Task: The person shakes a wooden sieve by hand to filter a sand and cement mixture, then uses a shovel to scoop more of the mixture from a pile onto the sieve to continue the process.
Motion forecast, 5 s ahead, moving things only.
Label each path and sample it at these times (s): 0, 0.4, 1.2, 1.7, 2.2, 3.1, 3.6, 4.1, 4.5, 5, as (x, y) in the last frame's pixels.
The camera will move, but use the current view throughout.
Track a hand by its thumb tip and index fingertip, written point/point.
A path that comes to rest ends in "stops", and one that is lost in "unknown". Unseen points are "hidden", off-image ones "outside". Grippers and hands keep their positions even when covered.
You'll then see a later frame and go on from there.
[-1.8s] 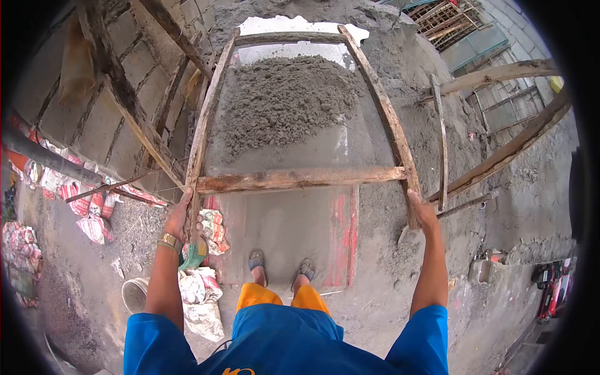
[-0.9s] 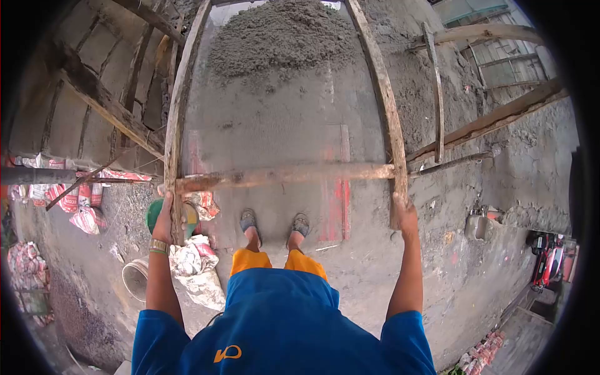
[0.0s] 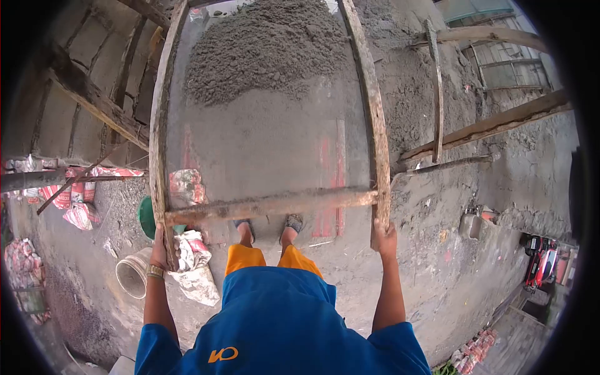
wooden-framed mesh sieve: (267, 96) (269, 82) (267, 108) (267, 104) (269, 42) (252, 46) (261, 125) (262, 63) (268, 95) (252, 79)
left hand: (158, 221)/(175, 233) (163, 204)/(179, 217) (167, 229)/(183, 238) (163, 234)/(180, 243) (150, 144)/(162, 161) (136, 140)/(147, 159) (167, 263)/(181, 269) (147, 188)/(160, 204) (168, 228)/(181, 239) (161, 210)/(173, 222)
right hand: (377, 219)/(382, 218) (369, 205)/(372, 204) (362, 227)/(365, 224) (371, 234)/(373, 231) (390, 155)/(391, 164) (398, 153)/(401, 164) (354, 258)/(360, 251) (379, 191)/(388, 195) (354, 233)/(358, 229) (363, 220)/(363, 217)

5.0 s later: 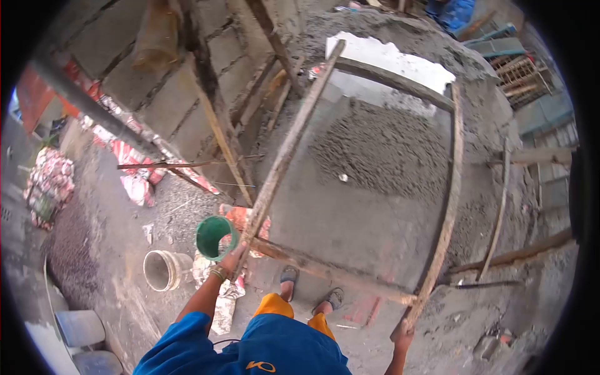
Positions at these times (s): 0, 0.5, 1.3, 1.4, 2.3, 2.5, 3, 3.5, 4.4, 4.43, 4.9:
wooden-framed mesh sieve: (366, 171) (352, 163) (376, 171) (390, 154) (397, 159) (393, 172) (370, 186) (363, 201) (364, 191) (360, 200) (401, 142)
left hand: (243, 242)/(247, 256) (246, 219)/(251, 240) (250, 232)/(254, 249) (262, 200)/(264, 218) (275, 186)/(277, 205) (257, 203)/(259, 223) (251, 240)/(255, 255) (233, 255)/(239, 271) (228, 267)/(233, 281) (225, 274)/(231, 287) (271, 171)/(270, 191)
right hand: (405, 316)/(404, 314) (436, 269)/(436, 270) (412, 301)/(413, 304) (440, 275)/(439, 284) (454, 263)/(451, 270) (448, 287)/(447, 292) (404, 305)/(403, 310) (398, 331)/(401, 329) (388, 337)/(390, 336) (385, 342)/(387, 341) (452, 253)/(452, 263)

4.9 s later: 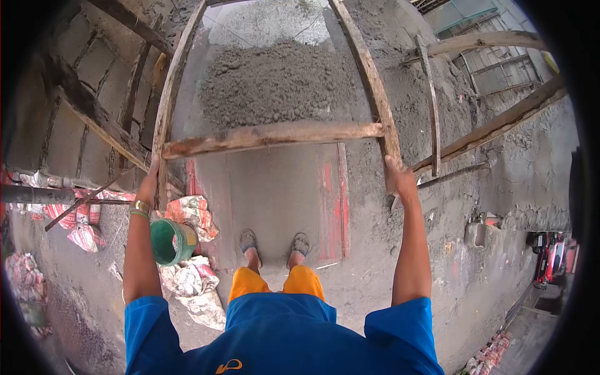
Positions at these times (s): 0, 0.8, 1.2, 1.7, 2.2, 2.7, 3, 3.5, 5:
wooden-framed mesh sieve: (274, 61) (269, 86) (282, 115) (294, 78) (273, 124) (272, 46) (268, 104) (271, 75) (266, 150)
left hand: (157, 153)/(167, 173) (162, 192)/(174, 212) (166, 239)/(178, 252) (165, 178)/(176, 195) (173, 261)/(186, 272) (152, 141)/(163, 163) (169, 233)/(181, 248) (171, 186)/(183, 201) (180, 285)/(193, 292)
right hand: (387, 155)/(395, 166) (375, 188)/(378, 196) (363, 246)/(370, 246) (380, 180)/(388, 192) (359, 265)/(364, 266) (401, 145)/(407, 159) (366, 243)/(373, 243) (371, 187)/(380, 196) (362, 275)/(364, 272)

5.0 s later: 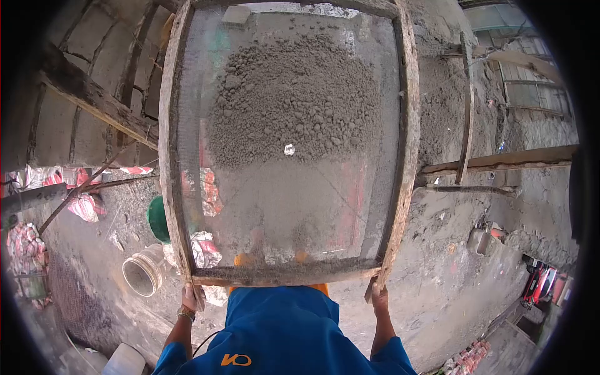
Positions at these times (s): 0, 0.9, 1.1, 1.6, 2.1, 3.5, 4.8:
wooden-framed mesh sieve: (289, 134) (289, 138) (295, 107) (304, 82) (306, 45) (299, 96) (296, 95)
left hand: (186, 279)/(199, 285) (190, 277)/(203, 284) (183, 238)/(197, 249) (171, 222)/(187, 237) (168, 176)/(184, 195) (179, 241)/(192, 253) (186, 243)/(199, 251)
right hand: (374, 281)/(375, 277) (378, 280)/(380, 275) (389, 245)/(390, 243) (395, 241)/(399, 240) (414, 193)/(414, 202) (382, 260)/(385, 257) (375, 253)/(377, 252)

